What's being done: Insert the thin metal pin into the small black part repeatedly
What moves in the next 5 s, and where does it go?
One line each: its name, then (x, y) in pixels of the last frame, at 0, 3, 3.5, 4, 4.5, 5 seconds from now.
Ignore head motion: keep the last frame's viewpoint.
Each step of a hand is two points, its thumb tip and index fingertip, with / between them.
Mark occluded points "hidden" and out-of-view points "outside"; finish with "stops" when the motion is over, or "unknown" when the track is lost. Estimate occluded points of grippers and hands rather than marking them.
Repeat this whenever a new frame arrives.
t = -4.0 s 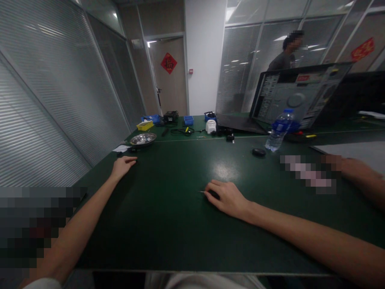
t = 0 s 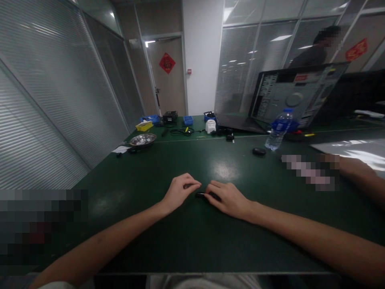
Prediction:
thin metal pin: (202, 193) hidden hidden (233, 230) (205, 196) (204, 196)
small black part: hidden (127, 163) (157, 169) (199, 198) stops
left hand: (199, 187)/(202, 187) (127, 164)/(128, 163) (156, 170)/(158, 169) (200, 201)/(203, 195) (200, 200)/(202, 197) (200, 201)/(203, 198)

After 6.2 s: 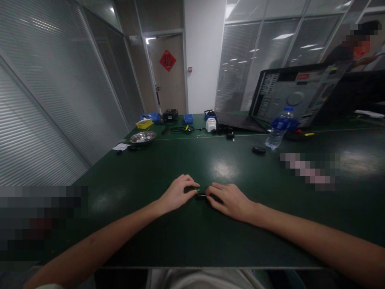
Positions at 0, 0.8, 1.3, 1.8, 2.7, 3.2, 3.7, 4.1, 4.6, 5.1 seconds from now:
small black part: (199, 194) (192, 187) (129, 160) hidden hidden hidden hidden hidden hidden hidden
small black part: hidden hidden hidden (125, 160) (202, 195) (199, 194) (203, 197) (203, 199) (201, 197) (200, 194)
left hand: (197, 192)/(202, 189) (190, 189)/(194, 187) (130, 160)/(131, 158) (124, 160)/(125, 160) (201, 197)/(201, 196) (200, 197)/(202, 193) (204, 200)/(206, 197) (205, 201)/(206, 198) (203, 193)/(204, 191) (205, 200)/(207, 195)

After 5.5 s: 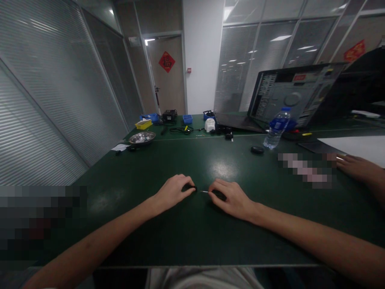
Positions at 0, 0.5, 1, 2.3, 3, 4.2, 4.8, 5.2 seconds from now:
small black part: (195, 189) (133, 160) hidden hidden hidden hidden hidden hidden
small black part: hidden hidden (123, 161) (197, 187) (201, 194) stops
left hand: (194, 192)/(195, 188) (135, 160)/(136, 159) (123, 160)/(123, 160) (196, 188)/(195, 188) (200, 195)/(203, 193) (200, 188)/(202, 190) (199, 194)/(204, 191) (203, 196)/(205, 191)

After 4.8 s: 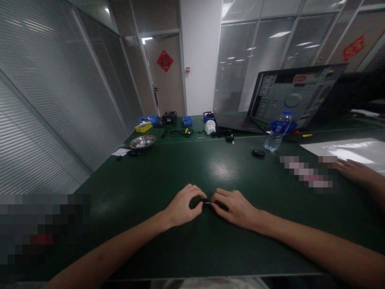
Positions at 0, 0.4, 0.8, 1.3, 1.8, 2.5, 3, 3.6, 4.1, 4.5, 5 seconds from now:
small black part: (203, 201) (204, 201) (197, 191) (151, 166) (126, 165) hidden hidden hidden hidden hidden hidden
small black part: hidden hidden hidden hidden hidden hidden (146, 167) (204, 202) (206, 205) stops
left hand: (203, 204)/(208, 200) (207, 205)/(209, 200) (196, 193)/(200, 187) (152, 166)/(155, 165) (124, 166)/(127, 164) (126, 166)/(127, 165) (146, 168)/(147, 167) (204, 205)/(206, 197) (205, 206)/(207, 204) (206, 207)/(209, 204) (208, 209)/(211, 204)

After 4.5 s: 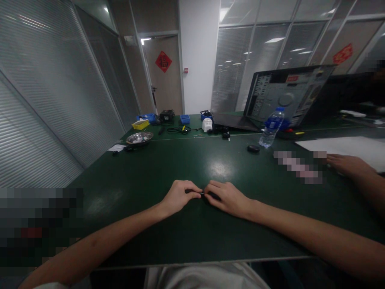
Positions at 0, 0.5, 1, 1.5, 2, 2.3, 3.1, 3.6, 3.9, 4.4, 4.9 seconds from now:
small black part: (202, 194) (202, 195) (198, 193) (198, 193) (194, 189) (160, 163) (124, 160) hidden hidden hidden hidden
small black part: hidden hidden hidden hidden hidden hidden hidden hidden (124, 160) (178, 177) (199, 193)
left hand: (201, 196)/(204, 194) (203, 198)/(205, 194) (199, 187)/(202, 189) (198, 190)/(203, 188) (192, 191)/(195, 188) (161, 165)/(163, 161) (125, 160)/(126, 159) (124, 161)/(124, 161) (124, 161)/(123, 160) (176, 178)/(177, 178) (200, 198)/(202, 193)

